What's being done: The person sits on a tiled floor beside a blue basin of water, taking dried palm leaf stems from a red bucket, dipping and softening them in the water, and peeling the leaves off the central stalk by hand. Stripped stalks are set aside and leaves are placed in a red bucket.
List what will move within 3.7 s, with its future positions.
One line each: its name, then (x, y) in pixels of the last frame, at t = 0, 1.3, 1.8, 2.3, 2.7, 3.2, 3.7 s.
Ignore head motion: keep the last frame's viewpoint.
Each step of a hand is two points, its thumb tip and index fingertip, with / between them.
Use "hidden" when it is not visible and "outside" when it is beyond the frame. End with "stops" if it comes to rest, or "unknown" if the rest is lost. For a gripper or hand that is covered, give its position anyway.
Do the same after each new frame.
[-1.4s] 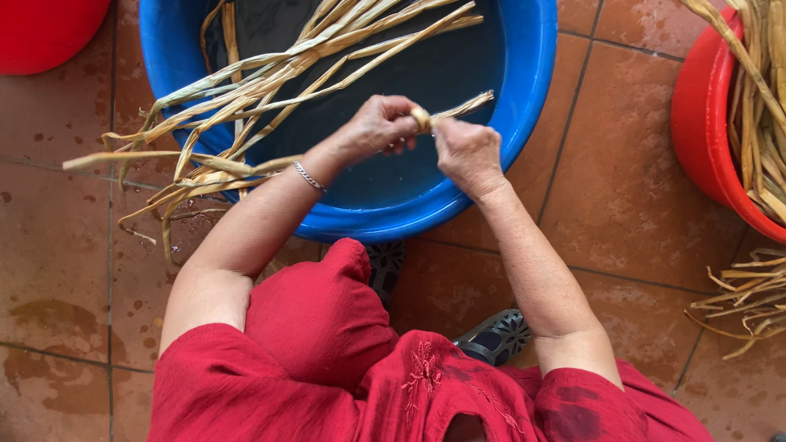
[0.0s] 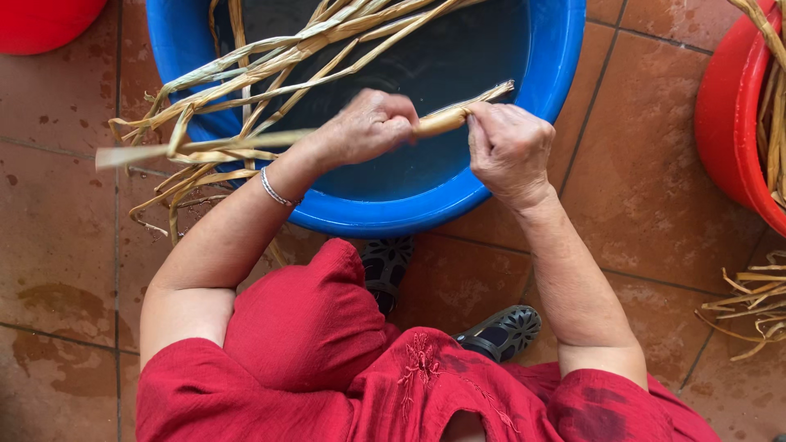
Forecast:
crinkled dried palm stem: (424, 125) (445, 134) (417, 158) (397, 181) (389, 194) (385, 194) (382, 194)
left hand: (408, 126)/(412, 126) (444, 146)/(450, 119) (413, 159)/(412, 159) (394, 146)/(392, 132) (379, 103)/(377, 110) (428, 129)/(426, 123) (398, 120)/(395, 110)
right hand: (468, 112)/(465, 108) (460, 120)/(453, 124) (424, 159)/(427, 167) (416, 157)/(418, 149) (451, 110)/(447, 109) (434, 119)/(434, 120) (446, 105)/(445, 106)

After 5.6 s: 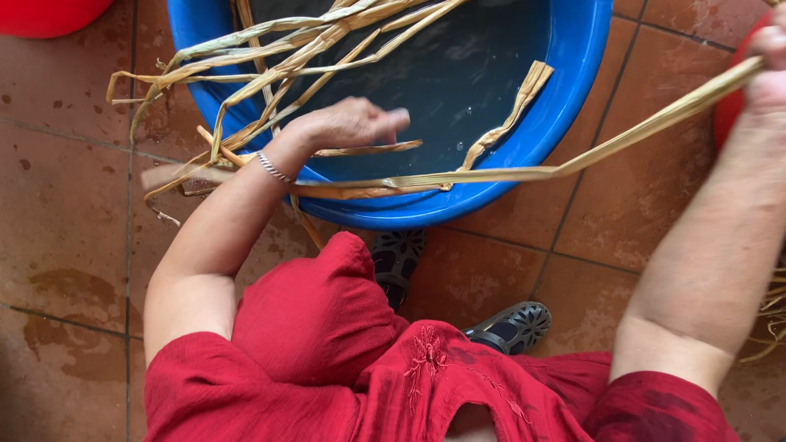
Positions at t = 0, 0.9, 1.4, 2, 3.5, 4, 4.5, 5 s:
long tan palm leaf strip: (491, 176) (436, 189) (487, 117) (514, 138) (470, 65) (458, 49) (491, 109) (459, 75)
pale dried palm stem: hidden (337, 63) (337, 63) (337, 63) (322, 77) (343, 61) (365, 116) (372, 42)
left hand: (406, 119)/(392, 144) (467, 94)/(465, 118) (468, 136)/(463, 140) (442, 159)/(438, 156) (265, 12)/outside (392, 40)/(389, 38) (435, 98)/(439, 82) (412, 59)/(430, 45)
right hand: outside (555, 33)/(529, 42) outside outside (485, 50)/(481, 50) (455, 62)/(449, 61) (528, 51)/(516, 44) (470, 115)/(458, 115)

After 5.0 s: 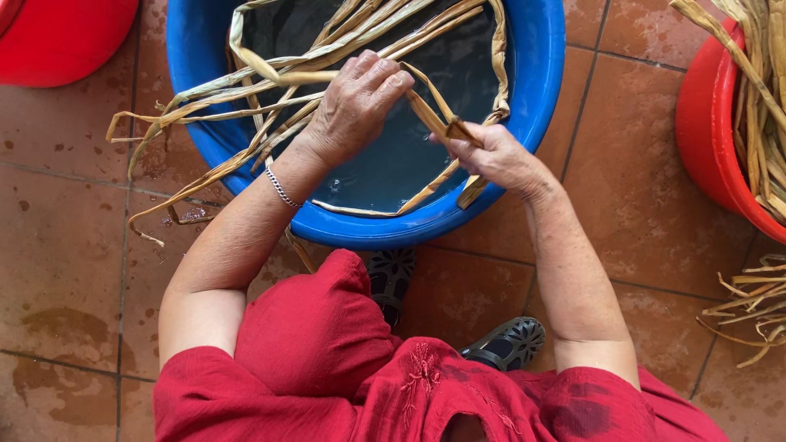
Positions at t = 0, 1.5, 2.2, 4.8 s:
long tan palm leaf strip: (436, 104) (451, 112) (434, 134) (521, 122)
pale dried palm stem: (350, 77) (334, 186) (332, 166) (434, 175)
left hand: (392, 91)/(406, 79) (436, 166)/(440, 147) (425, 138)/(420, 151) (401, 183)/(411, 117)
right hand: (449, 140)/(438, 140) (445, 154)/(441, 147) (457, 122)/(454, 117) outside

